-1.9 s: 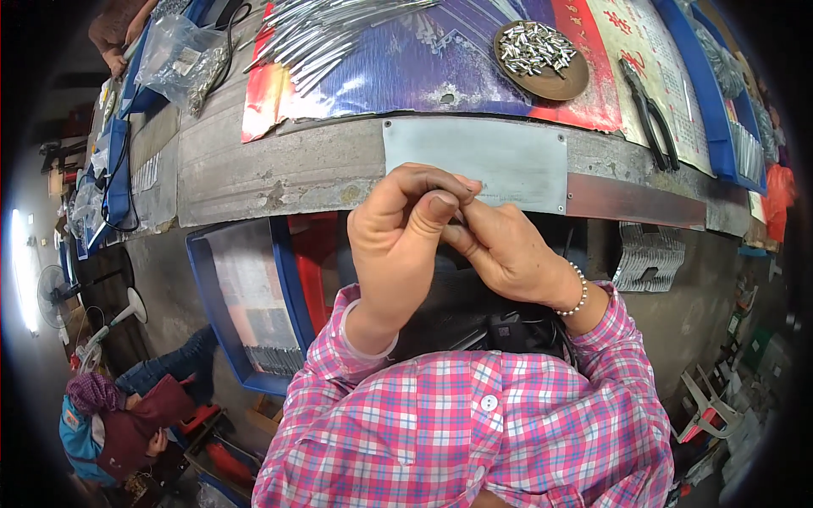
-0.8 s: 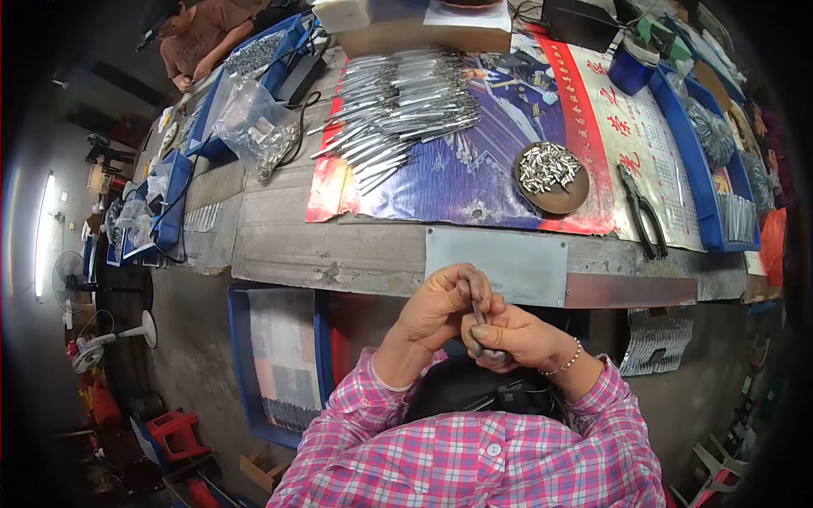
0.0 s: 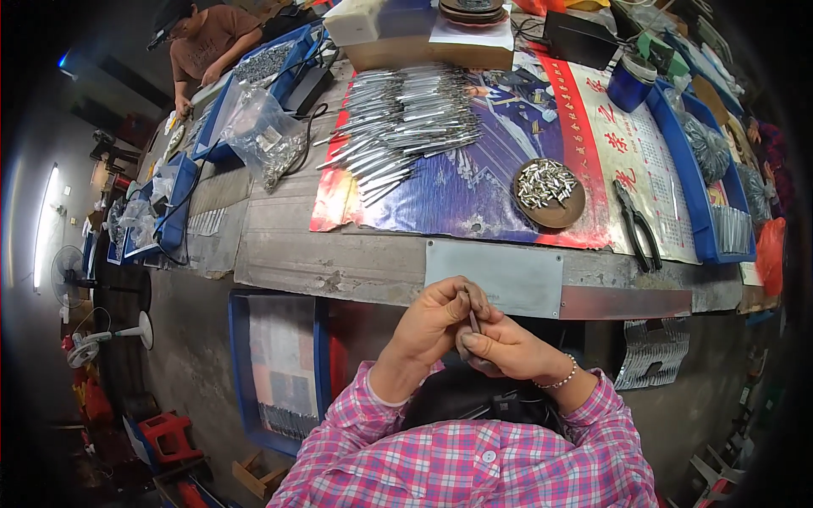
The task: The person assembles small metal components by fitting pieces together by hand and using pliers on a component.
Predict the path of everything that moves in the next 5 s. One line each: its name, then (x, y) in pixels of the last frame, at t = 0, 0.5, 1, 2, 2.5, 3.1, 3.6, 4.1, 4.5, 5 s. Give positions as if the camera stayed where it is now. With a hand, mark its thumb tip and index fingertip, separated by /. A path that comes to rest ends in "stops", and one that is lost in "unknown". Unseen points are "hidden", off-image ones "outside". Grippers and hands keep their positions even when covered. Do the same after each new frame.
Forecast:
thin silver metal rod: (474, 320) (476, 333) (496, 368) (500, 355) (498, 354) (499, 357) (501, 361) (499, 359) (488, 353) (460, 342)
left hand: (468, 298)/(477, 306) (478, 314)/(490, 323) (501, 342)/(516, 363) (504, 341)/(514, 361) (502, 342)/(511, 362) (502, 346)/(512, 366) (504, 352)/(512, 373) (500, 350)/(510, 371) (487, 351)/(498, 370) (454, 336)/(471, 354)
right hand: (468, 337)/(473, 357) (498, 335)/(500, 316) (515, 331)/(514, 329) (523, 317)/(520, 318) (529, 307)/(523, 308) (524, 314)/(520, 314) (533, 310)/(529, 313) (525, 321)/(518, 325) (592, 275)/(597, 262) (633, 228)/(647, 219)

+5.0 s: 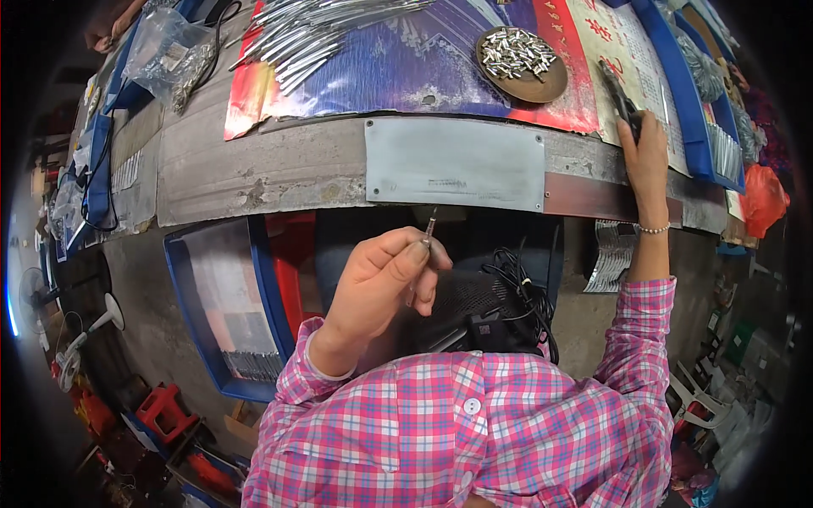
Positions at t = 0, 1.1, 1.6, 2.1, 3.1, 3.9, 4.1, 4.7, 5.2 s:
thin silver metal rod: (423, 249) (471, 244) (474, 241) (460, 248) (468, 251) (456, 207) (474, 228) (497, 278) (480, 227)
black pliers: (625, 104) (528, 250) (525, 238) (516, 231) (511, 257) (623, 129) (621, 107) stops
left hand: (414, 242)/(439, 263) (470, 239)/(496, 256) (478, 226)/(503, 249) (467, 222)/(486, 257) (467, 239)/(468, 280) (453, 206)/(474, 208) (471, 230)/(492, 243) (495, 258)/(517, 286) (487, 237)/(476, 233)
right hand: (625, 120)/(640, 114) (533, 302)/(503, 252) (530, 289)/(509, 253) (519, 278)/(515, 258) (515, 294)/(510, 268) (609, 164)/(623, 164) (614, 126)/(634, 130) (532, 252)/(513, 245) (490, 217)/(497, 221)

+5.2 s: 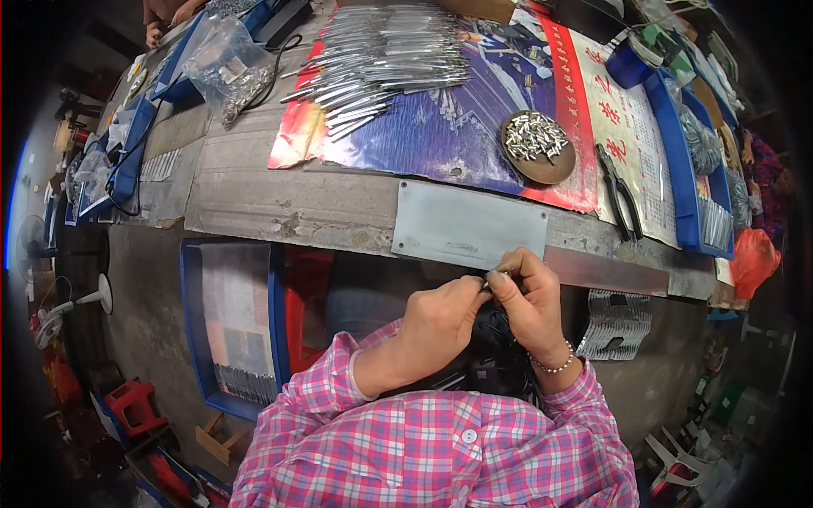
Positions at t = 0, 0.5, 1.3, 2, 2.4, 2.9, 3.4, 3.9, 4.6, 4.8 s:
thin silver metal rod: (484, 287) (495, 310) (487, 304) (487, 318) (485, 317) (478, 320) (483, 323) (481, 324) (477, 328) (469, 324)
left hand: (489, 295)/(480, 292) (496, 308)/(499, 331) (486, 303)/(483, 316) (484, 320)/(488, 343) (483, 318)/(487, 341) (477, 322)/(482, 346) (479, 322)/(485, 347) (477, 325)/(482, 351) (475, 330)/(479, 354) (468, 327)/(473, 349)
right hand: (493, 280)/(498, 283) (508, 298)/(508, 299) (508, 278)/(501, 281) (576, 249)/(567, 247) (515, 291)/(509, 287) (531, 276)/(522, 273) (504, 298)/(503, 298) (509, 290)/(502, 290) (518, 284)/(516, 289) (553, 256)/(547, 262)

